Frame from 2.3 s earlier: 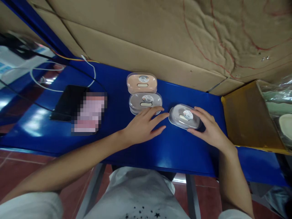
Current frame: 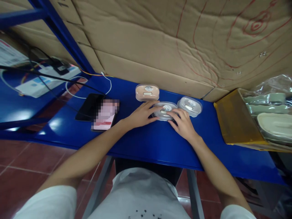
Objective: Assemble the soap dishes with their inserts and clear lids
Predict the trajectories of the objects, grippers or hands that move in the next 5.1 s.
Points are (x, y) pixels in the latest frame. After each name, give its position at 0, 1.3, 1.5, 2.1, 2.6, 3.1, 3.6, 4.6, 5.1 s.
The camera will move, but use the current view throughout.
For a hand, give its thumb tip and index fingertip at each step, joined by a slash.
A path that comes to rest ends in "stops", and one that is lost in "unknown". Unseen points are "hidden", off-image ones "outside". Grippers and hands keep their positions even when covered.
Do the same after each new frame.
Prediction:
peach soap dish insert: (147, 93) (147, 93) (147, 93) (147, 93) (147, 93) (147, 93) (147, 93) (155, 117) (155, 118)
clear lid with sticker: (147, 91) (147, 91) (147, 91) (147, 91) (147, 91) (147, 91) (147, 91) (155, 115) (155, 117)
cream soap dish base: (147, 94) (147, 94) (147, 94) (147, 94) (147, 94) (147, 94) (147, 94) (155, 118) (154, 119)
grey soap dish insert: (165, 111) (166, 112) (166, 111) (164, 112) (164, 112) (164, 112) (170, 108) (174, 107) (175, 106)
clear lid with sticker: (165, 109) (166, 110) (166, 110) (165, 111) (165, 111) (164, 111) (170, 106) (174, 105) (175, 104)
cream soap dish base: (164, 113) (166, 114) (166, 113) (164, 114) (164, 114) (164, 114) (169, 109) (174, 108) (175, 107)
left hand: (158, 118)/(163, 108) (159, 118)/(165, 109) (160, 118)/(165, 109) (159, 120)/(164, 110) (158, 119)/(161, 109) (159, 120)/(162, 109) (149, 103)/(146, 88) (154, 126)/(158, 117) (158, 128)/(162, 114)
right hand: (170, 120)/(166, 114) (171, 119)/(170, 109) (171, 119)/(171, 108) (169, 120)/(168, 108) (169, 121)/(167, 109) (170, 120)/(167, 109) (173, 116)/(173, 105) (171, 118)/(172, 106) (167, 123)/(165, 111)

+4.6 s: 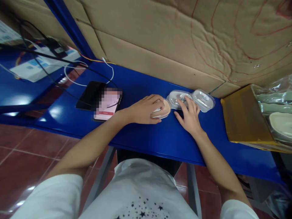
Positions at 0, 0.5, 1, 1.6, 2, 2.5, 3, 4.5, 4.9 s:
clear lid with sticker: (159, 108) (159, 109) (156, 110) (156, 110) (162, 109) (161, 111) (152, 93) (150, 87) (150, 87)
cream soap dish base: (159, 111) (158, 113) (156, 114) (156, 114) (162, 112) (161, 113) (160, 112) (161, 116) (156, 119)
left hand: (158, 120)/(163, 110) (162, 122)/(167, 107) (149, 103)/(145, 87) (156, 117)/(158, 100) (159, 120)/(167, 103) (162, 122)/(165, 104) (154, 101)/(153, 88) (159, 122)/(164, 107) (155, 116)/(159, 106)
right hand: (176, 112)/(177, 99) (171, 116)/(170, 104) (171, 118)/(168, 107) (171, 117)/(169, 107) (171, 118)/(169, 106) (171, 121)/(168, 111) (171, 123)/(166, 117) (169, 128)/(166, 118) (166, 128)/(161, 127)

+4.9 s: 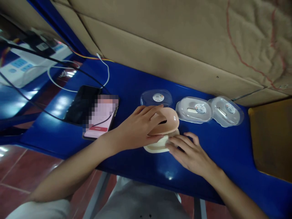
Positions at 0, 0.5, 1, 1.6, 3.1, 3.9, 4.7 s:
peach soap dish insert: (162, 122) (156, 115) stops
cream soap dish base: (161, 142) (151, 141) stops
grey soap dish insert: (194, 110) (194, 110) (195, 126) (195, 133) (199, 124) (193, 120) (193, 120)
clear lid with sticker: (195, 108) (195, 108) (196, 123) (192, 109) (186, 98) stops
cream soap dish base: (193, 112) (193, 112) (195, 128) (195, 150) stops
grey soap dish insert: (226, 112) (226, 112) (226, 112) (226, 112) (226, 112) (222, 111) (224, 136)
clear lid with sticker: (227, 110) (227, 110) (227, 110) (227, 110) (227, 110) (224, 109) (220, 107)
cream soap dish base: (224, 113) (224, 113) (224, 113) (224, 113) (224, 113) (220, 113) (223, 137)
left hand: (159, 133)/(166, 121) (154, 124)/(162, 118) (163, 144)/(172, 127) (165, 145)/(173, 133) (165, 144)/(175, 137) (172, 164)/(176, 162) (172, 161)/(174, 160)
right hand: (173, 149)/(167, 147) (182, 140)/(181, 127) (192, 139)/(195, 117) (186, 120)/(184, 102) (197, 137)/(196, 125) (217, 120)/(228, 105) (220, 116)/(221, 105)

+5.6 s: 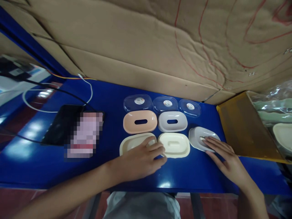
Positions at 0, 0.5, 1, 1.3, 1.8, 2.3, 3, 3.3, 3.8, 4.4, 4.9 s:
peach soap dish insert: (140, 122) (140, 122) (140, 122) (140, 122) (140, 122) (138, 120) (138, 121) (138, 145) (140, 146) (139, 140) (141, 134)
cream soap dish base: (138, 145) (138, 145) (138, 145) (138, 145) (138, 145) (138, 145) (138, 145) (138, 145) (142, 151) (140, 145) (143, 139)
grey soap dish insert: (204, 139) (207, 145) (207, 147) (209, 147) (200, 124) stops
cream soap dish base: (203, 141) (205, 147) (205, 150) stops
left hand: (161, 162)/(162, 160) (161, 163)/(162, 161) (160, 163)/(162, 161) (159, 163)/(161, 161) (160, 163)/(160, 161) (152, 138)/(159, 130) (146, 132)/(143, 114) (146, 154)/(142, 136) (147, 156)/(146, 138) (144, 149)/(144, 135) (145, 145)/(149, 131)
right hand: (208, 153)/(203, 142) (214, 160)/(207, 148) (215, 164)/(209, 151) (216, 162)/(210, 150) (205, 133)/(199, 128) (199, 134)/(195, 128) (164, 159)/(159, 152) (170, 153)/(165, 149) (171, 153)/(166, 150) stops

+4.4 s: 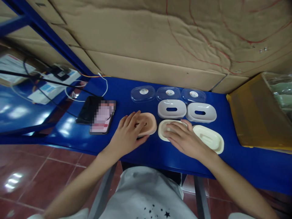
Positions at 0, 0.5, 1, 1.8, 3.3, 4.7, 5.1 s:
peach soap dish insert: (142, 125) (144, 120) (144, 119) (144, 119) (145, 120) (137, 105) (137, 105)
clear lid with sticker: (143, 93) (143, 93) (144, 93) (144, 118) (145, 118) (137, 104) (137, 104)
cream soap dish base: (142, 127) (144, 122) (144, 120) (144, 120) (145, 121) (138, 107) (138, 107)
left hand: (146, 133)/(147, 121) (147, 129)/(152, 117) (150, 103)/(149, 88) (151, 126)/(151, 111) (150, 129)/(151, 112) (164, 143)/(169, 129) (161, 141)/(166, 124)
right hand: (170, 138)/(165, 136) (170, 137)/(165, 136) (170, 137)/(165, 135) (170, 138)/(165, 135) (170, 137)/(165, 135) (183, 122)/(183, 117) (185, 120)/(182, 112)

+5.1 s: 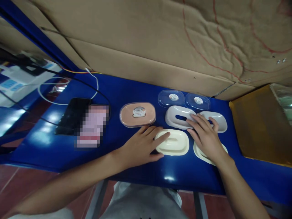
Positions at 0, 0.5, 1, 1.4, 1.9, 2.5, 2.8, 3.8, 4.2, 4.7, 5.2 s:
grey soap dish insert: (181, 117) (173, 125) (170, 128) (171, 129) (169, 131) (168, 133) (169, 132) (169, 131) (170, 131) (169, 131) (170, 127)
clear lid with sticker: (171, 99) (171, 99) (171, 99) (171, 99) (171, 99) (175, 107) (179, 119) (170, 129) (170, 129) (170, 130) (171, 125)
cream soap dish base: (172, 142) (170, 136) (170, 130) (170, 131) (169, 132) (168, 134) (168, 133) (168, 132) (168, 132) (168, 133) (169, 129)
left hand: (163, 153)/(169, 134) (161, 141)/(164, 118) (161, 141)/(165, 124) (160, 141)/(166, 127) (159, 142)/(164, 129) (157, 145)/(163, 130) (159, 144)/(165, 121) (161, 141)/(164, 116) (161, 141)/(165, 118) (163, 144)/(166, 121) (161, 136)/(161, 121)
right hand: (189, 130)/(186, 121) (185, 137)/(181, 130) (182, 141)/(178, 134) (181, 142)/(177, 135) (184, 119)/(181, 108) (178, 117)/(177, 104) (186, 132)/(184, 116) (178, 144)/(173, 129) (179, 144)/(173, 129) (178, 145)/(173, 130) (178, 140)/(174, 126)

